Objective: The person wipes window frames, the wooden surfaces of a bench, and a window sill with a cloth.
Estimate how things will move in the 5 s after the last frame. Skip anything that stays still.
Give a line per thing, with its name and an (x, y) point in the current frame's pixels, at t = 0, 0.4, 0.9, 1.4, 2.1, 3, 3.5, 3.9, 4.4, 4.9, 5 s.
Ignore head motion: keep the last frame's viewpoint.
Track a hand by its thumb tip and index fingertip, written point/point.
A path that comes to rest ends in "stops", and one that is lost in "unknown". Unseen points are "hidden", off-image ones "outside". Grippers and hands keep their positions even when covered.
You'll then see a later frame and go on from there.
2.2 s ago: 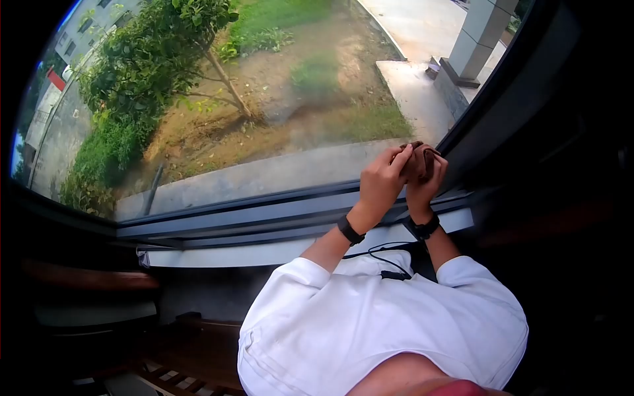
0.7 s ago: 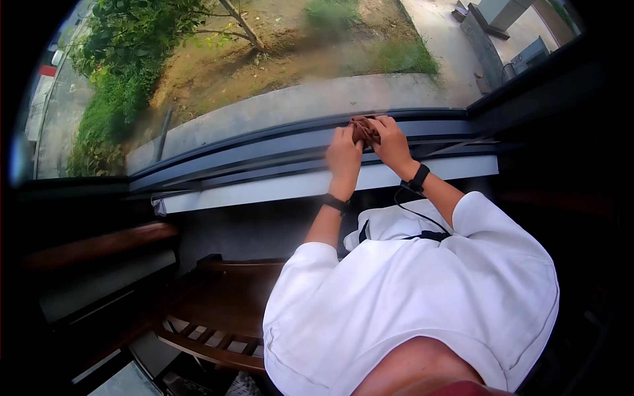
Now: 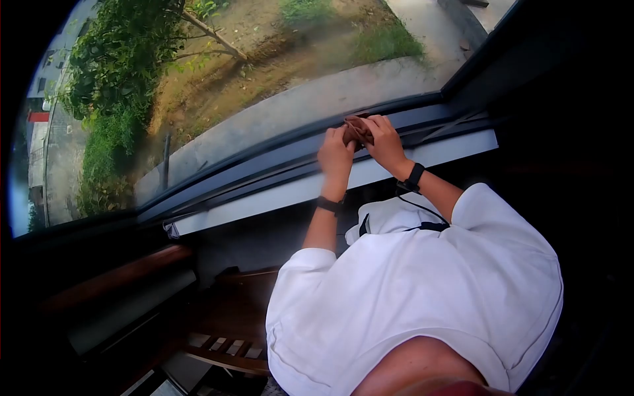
brown cloth: (358, 132) (409, 118) (406, 126) (423, 123) (418, 77) (264, 131) (259, 119) (243, 142) (168, 141) (251, 165) (250, 164)
left hand: (352, 141)/(346, 126) (401, 128)/(398, 115) (400, 139)/(396, 125) (417, 135)/(412, 123) (398, 89)/(398, 58) (253, 141)/(235, 124) (248, 130)/(221, 113) (235, 151)/(219, 140) (166, 147)/(138, 147) (244, 174)/(240, 163) (247, 175)/(243, 167)
right hand: (367, 139)/(362, 120) (413, 128)/(415, 110) (413, 135)/(412, 118) (427, 133)/(428, 116) (406, 78)/(419, 62) (277, 132)/(269, 122) (266, 115)/(262, 106) (252, 143)/(240, 138) (184, 134)/(163, 133) (265, 165)/(251, 156) (264, 166)/(249, 156)

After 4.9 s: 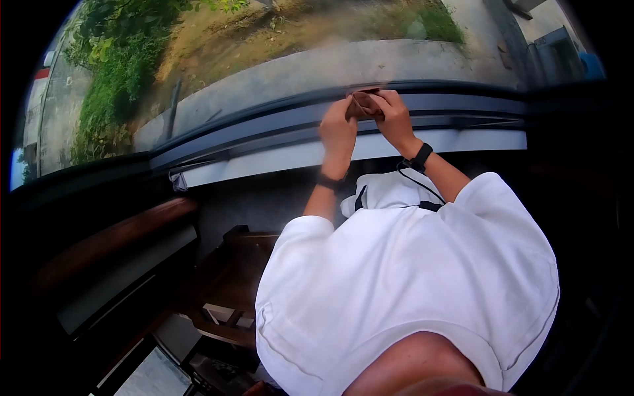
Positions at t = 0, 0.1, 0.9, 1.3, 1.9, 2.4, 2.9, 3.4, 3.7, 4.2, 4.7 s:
brown cloth: (364, 104) (363, 103) (381, 105) (439, 100) (476, 96) (509, 57) (418, 33) (413, 66) (319, 113) (309, 114) (266, 125)
left hand: (351, 112)/(351, 98) (353, 114)/(353, 104) (371, 119)/(369, 104) (429, 109)/(430, 95) (474, 115)/(469, 87) (496, 72)/(510, 50) (394, 49)/(399, 26) (403, 77)/(401, 58) (315, 121)/(308, 107) (306, 123)/(299, 116) (265, 134)/(259, 123)
right hand: (378, 109)/(369, 93) (376, 109)/(366, 92) (397, 114)/(390, 95) (449, 113)/(448, 92) (476, 106)/(486, 85) (501, 66)/(516, 57) (423, 51)/(444, 18) (414, 72)/(416, 57) (333, 119)/(323, 105) (319, 123)/(311, 109) (281, 132)/(268, 118)

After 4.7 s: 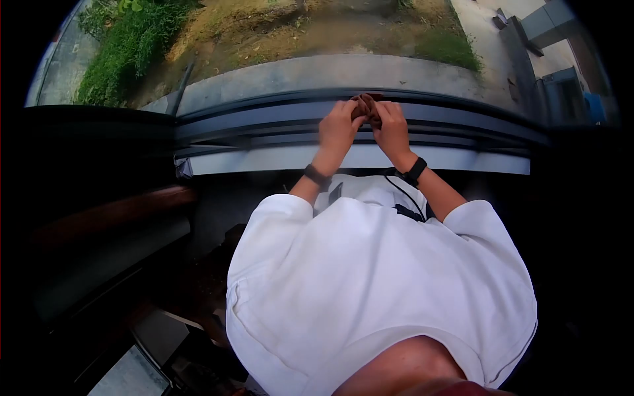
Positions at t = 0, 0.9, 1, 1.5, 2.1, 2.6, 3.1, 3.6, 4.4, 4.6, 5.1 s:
brown cloth: (366, 109) (441, 67) (418, 73) outside (385, 76) outside (353, 75) (311, 111) (329, 82) (371, 59) (332, 71)
left hand: (363, 118)/(359, 105) (426, 76)/(432, 54) (403, 83)/(407, 62) outside (376, 85)/(375, 64) (371, 7)/outside (346, 86)/(341, 69) (310, 123)/(303, 111) (328, 101)/(315, 74) (363, 74)/(357, 49) (327, 82)/(317, 61)
right hand: (377, 121)/(372, 102) (436, 66)/(446, 57) (415, 74)/(421, 65) outside (386, 76)/(388, 66) (384, 1)/outside (359, 77)/(353, 65) (323, 122)/(312, 106) (344, 98)/(337, 73) (378, 68)/(381, 49) (342, 80)/(339, 60)

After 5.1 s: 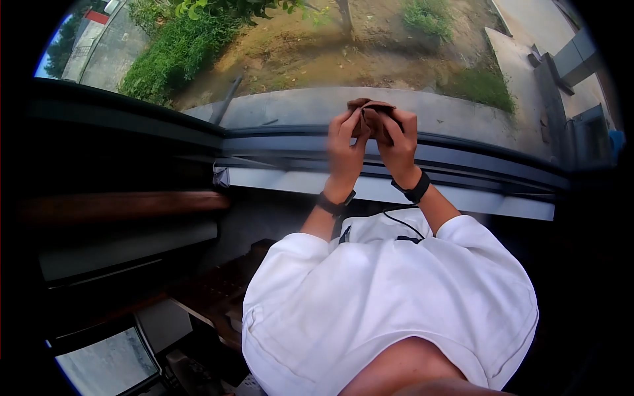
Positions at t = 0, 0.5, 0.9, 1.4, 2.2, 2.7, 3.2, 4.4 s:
brown cloth: (371, 118) (446, 109) (408, 115) (452, 119) (473, 124) (437, 127) (329, 123) (214, 117)
left hand: (365, 127)/(359, 108) (435, 118)/(440, 99) (404, 124)/(401, 103) (444, 127)/(447, 109) (463, 132)/(469, 113) (428, 136)/(428, 119) (326, 132)/(317, 116) (218, 126)/(204, 112)
right hand: (379, 126)/(377, 110) (441, 114)/(454, 105) (413, 121)/(417, 107) (447, 122)/(459, 112) (467, 127)/(479, 118) (434, 128)/(440, 120) (334, 126)/(330, 117) (221, 119)/(208, 111)

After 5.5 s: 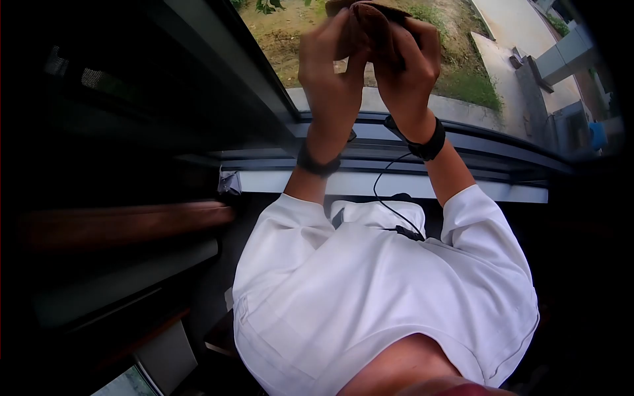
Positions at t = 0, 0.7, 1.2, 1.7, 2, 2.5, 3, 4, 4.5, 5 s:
brown cloth: (367, 30) (342, 126) (401, 131) (337, 130) (353, 131) (436, 139) (429, 138) (450, 120) (392, 101) (374, 79)
left hand: (363, 46)/(348, 15) (342, 133)/(337, 124) (397, 140)/(394, 130) (337, 143)/(332, 133) (352, 144)/(348, 135) (432, 149)/(430, 138) (427, 151)/(424, 136) (440, 137)/(443, 107) (385, 117)/(377, 80) (371, 116)/(348, 73)
right hand: (369, 33)/(369, 15) (358, 134)/(348, 122) (408, 142)/(404, 128) (350, 139)/(340, 126) (367, 142)/(357, 127) (440, 151)/(442, 135) (434, 149)/(435, 134) (456, 126)/(477, 109) (402, 114)/(418, 92) (397, 107)/(411, 79)

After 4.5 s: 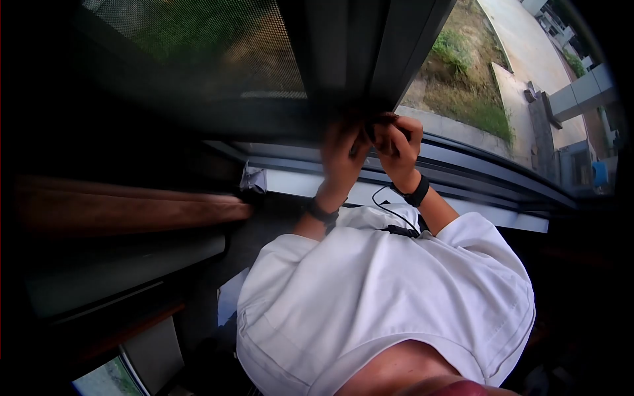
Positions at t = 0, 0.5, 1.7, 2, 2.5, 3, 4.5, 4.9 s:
brown cloth: (371, 129) (360, 118) (382, 149) (390, 151) (388, 153) (409, 160) (226, 314) (213, 314)
left hand: (367, 137)/(360, 119) (358, 136)/(346, 115) (379, 158)/(380, 145) (385, 162)/(385, 150) (386, 165)/(386, 153) (406, 170)/(405, 159) (231, 310)/(227, 320) (213, 310)/(212, 319)
right hand: (379, 136)/(383, 125) (372, 132)/(375, 120) (386, 159)/(388, 144) (392, 162)/(394, 147) (395, 165)/(394, 150) (412, 170)/(413, 156) (231, 307)/(218, 316) (216, 308)/(210, 313)

